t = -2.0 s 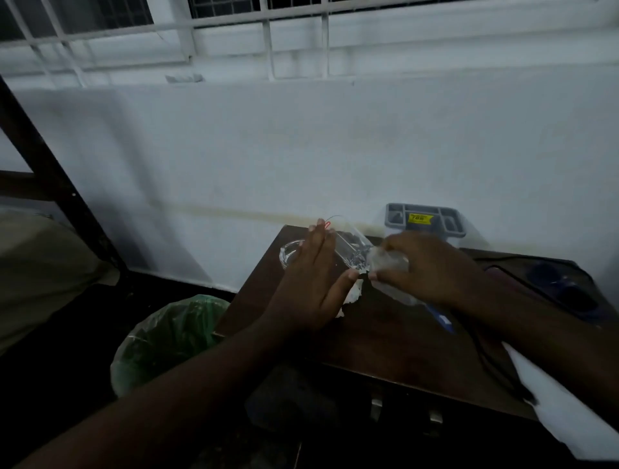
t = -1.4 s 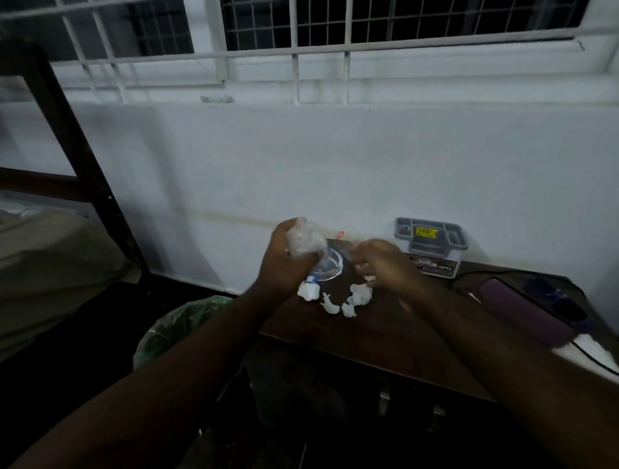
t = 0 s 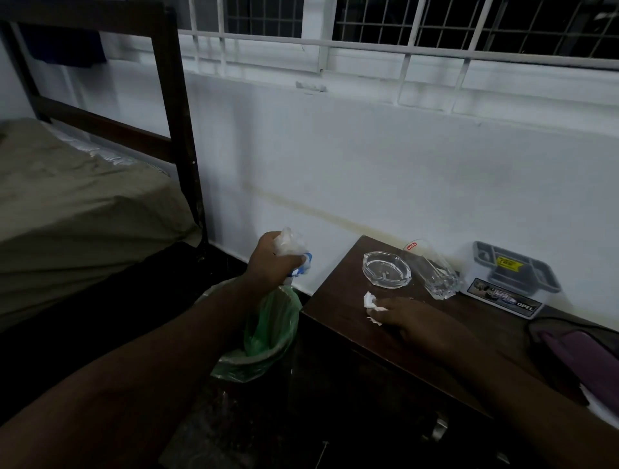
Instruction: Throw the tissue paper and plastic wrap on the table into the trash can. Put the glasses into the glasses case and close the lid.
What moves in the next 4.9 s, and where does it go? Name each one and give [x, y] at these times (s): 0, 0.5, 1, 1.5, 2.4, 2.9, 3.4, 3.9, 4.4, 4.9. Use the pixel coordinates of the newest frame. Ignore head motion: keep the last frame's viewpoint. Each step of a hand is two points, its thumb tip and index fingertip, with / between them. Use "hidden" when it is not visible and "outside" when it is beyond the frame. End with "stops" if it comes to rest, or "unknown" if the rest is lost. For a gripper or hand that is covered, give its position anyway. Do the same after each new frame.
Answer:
crumpled clear plastic wrap: [291, 250] [252, 295] hidden hidden hidden hidden hidden hidden hidden hidden
crumpled white tissue scraps: [373, 307] [320, 281] [239, 316] hidden hidden hidden hidden hidden hidden hidden
purple glasses case: [586, 360] [586, 360] [586, 360] [586, 360] [570, 367] [539, 342] [530, 342] [524, 336] [520, 333] [544, 333]
blue-tinted glasses: outside outside outside outside outside outside outside [550, 338] [534, 346] [545, 345]
left hand: [302, 258]/[301, 259] [261, 286]/[259, 291] [249, 258]/[246, 273] [333, 235]/[335, 245] [538, 324]/[528, 328] [537, 313]/[545, 324] [515, 313]/[530, 320] [506, 304]/[528, 315] [500, 306]/[523, 321] [502, 294]/[522, 305]
right hand: [381, 320]/[361, 304] [325, 288]/[316, 273] [265, 288]/[265, 280] [357, 278]/[359, 265] outside [576, 321]/[559, 313] outside [585, 342]/[575, 341] [574, 352]/[553, 338] [613, 314]/[589, 320]

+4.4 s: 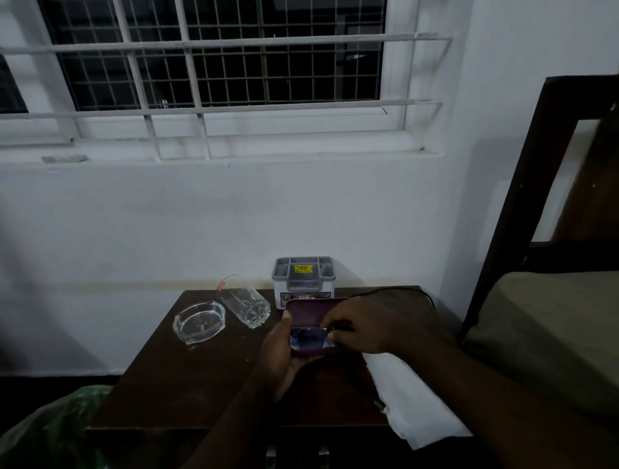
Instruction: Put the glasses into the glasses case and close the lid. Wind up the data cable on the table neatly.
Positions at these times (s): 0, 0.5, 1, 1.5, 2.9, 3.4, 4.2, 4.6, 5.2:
purple glasses case: [317, 327] [322, 321] [326, 330] [331, 344] [439, 308] stops
black data cable: [382, 289] [382, 289] [382, 289] [382, 289] [382, 289] [390, 282] [402, 272] [389, 171] [329, 284]
left hand: [288, 314]/[311, 318] [279, 306]/[304, 306] [309, 329]/[295, 311] [310, 320]/[301, 315] [366, 366]/[338, 367] unknown
right hand: [332, 332]/[323, 326] [345, 290]/[343, 297] [341, 323]/[350, 306] [321, 368]/[330, 345] unknown

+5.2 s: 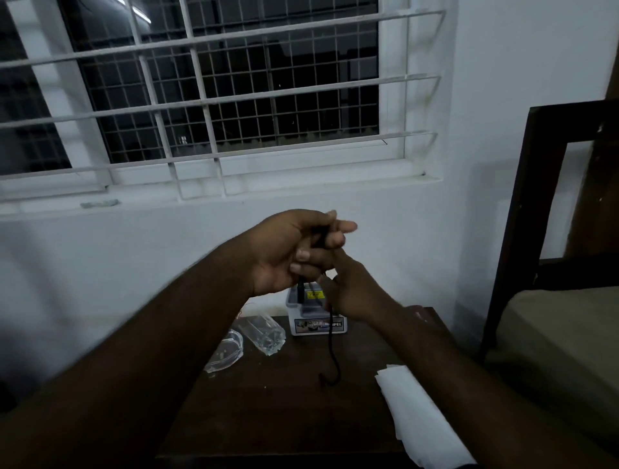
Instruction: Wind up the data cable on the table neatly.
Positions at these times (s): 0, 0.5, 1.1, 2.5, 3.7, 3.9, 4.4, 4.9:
black data cable: [330, 314] [298, 314] [328, 265] [316, 257] [288, 311] [309, 326] [331, 337] [321, 330]
left hand: [336, 218]/[353, 231] [280, 182]/[299, 187] [314, 227]/[304, 247] [299, 241]/[294, 270] [284, 247]/[295, 267] [318, 285]/[320, 328] [326, 302]/[313, 320] [324, 294]/[323, 319]
right hand: [315, 272]/[309, 244] [297, 272]/[295, 288] [340, 232]/[338, 241] [376, 215]/[368, 228] [305, 326]/[306, 340] [328, 302]/[327, 299] [327, 301]/[310, 301] [324, 324]/[313, 311]

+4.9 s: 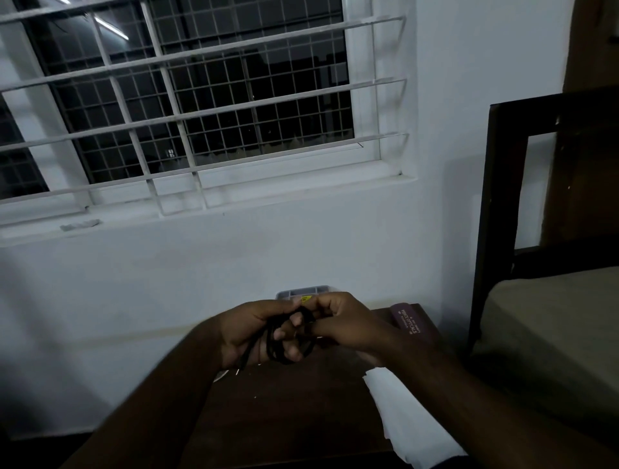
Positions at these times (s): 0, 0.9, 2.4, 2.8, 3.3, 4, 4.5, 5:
black data cable: [288, 338] [299, 324] [302, 322] [289, 319] [313, 323] [307, 316] [304, 330] [343, 321]
left hand: [301, 301]/[300, 326] [298, 282]/[300, 310] [300, 279]/[295, 311] [287, 281]/[276, 306] [308, 305]/[300, 312] [303, 301]/[309, 307] [289, 306]/[296, 304] [320, 333]/[328, 327]
right hand: [303, 330]/[291, 318] [310, 316]/[302, 311] [299, 309]/[311, 327] [311, 312]/[319, 324] [324, 308]/[315, 306] [311, 306]/[305, 309] [304, 324]/[292, 333] [349, 322]/[343, 313]

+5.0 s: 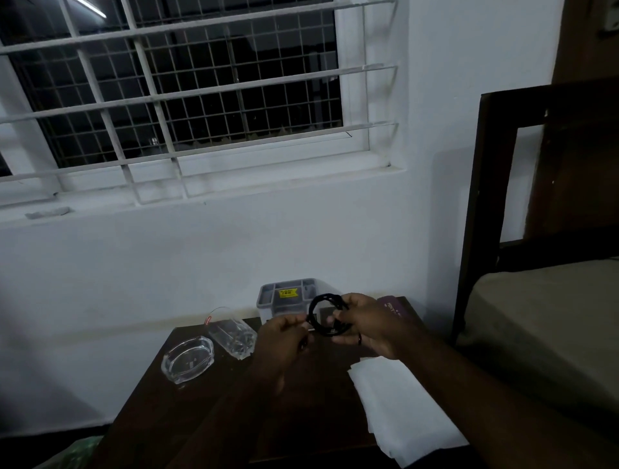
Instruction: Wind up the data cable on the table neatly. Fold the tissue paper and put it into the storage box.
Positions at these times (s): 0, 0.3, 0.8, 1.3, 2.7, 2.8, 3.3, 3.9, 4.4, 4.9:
black data cable: [328, 314] [346, 314] [345, 314] [344, 310] [355, 319] [345, 329] [351, 317] stops
gray compartment storage box: [287, 303] [287, 303] [287, 303] [287, 303] [291, 351] stops
white tissue sheet: [401, 408] [401, 408] [401, 408] [401, 408] [401, 408] [401, 408] [401, 408] [415, 400] stops
left hand: [304, 327]/[313, 321] [330, 339]/[329, 325] [336, 334]/[336, 315] [339, 333]/[343, 308] [274, 382]/[272, 338] [281, 377]/[270, 331] [405, 410]/[371, 368] [380, 399]/[379, 365] [382, 401]/[378, 366] [382, 402]/[370, 363]
right hand: [334, 316]/[329, 306] [355, 321]/[360, 307] [363, 306]/[359, 298] [357, 311]/[355, 305] [334, 372]/[316, 339] [353, 350]/[341, 326] [441, 359]/[427, 352] [411, 364]/[418, 354] [400, 363]/[398, 352] [400, 361]/[395, 350]

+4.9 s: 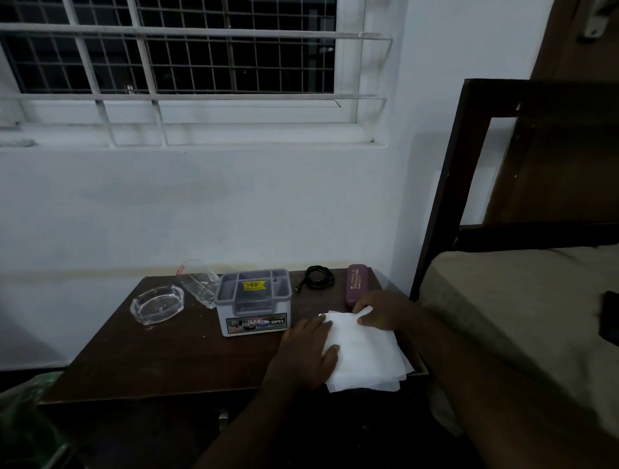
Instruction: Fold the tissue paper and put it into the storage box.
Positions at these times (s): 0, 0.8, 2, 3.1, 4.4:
white tissue sheet: [364, 348] [362, 347] [346, 339] [337, 326] [284, 267]
left hand: [336, 348]/[331, 318] [337, 346]/[327, 314] [310, 352]/[326, 338] [324, 327]/[318, 330] [255, 298]/[241, 288]
right hand: [357, 319]/[354, 310] [358, 318]/[354, 311] [366, 354]/[359, 346] [348, 322]/[341, 308] [278, 265]/[293, 237]

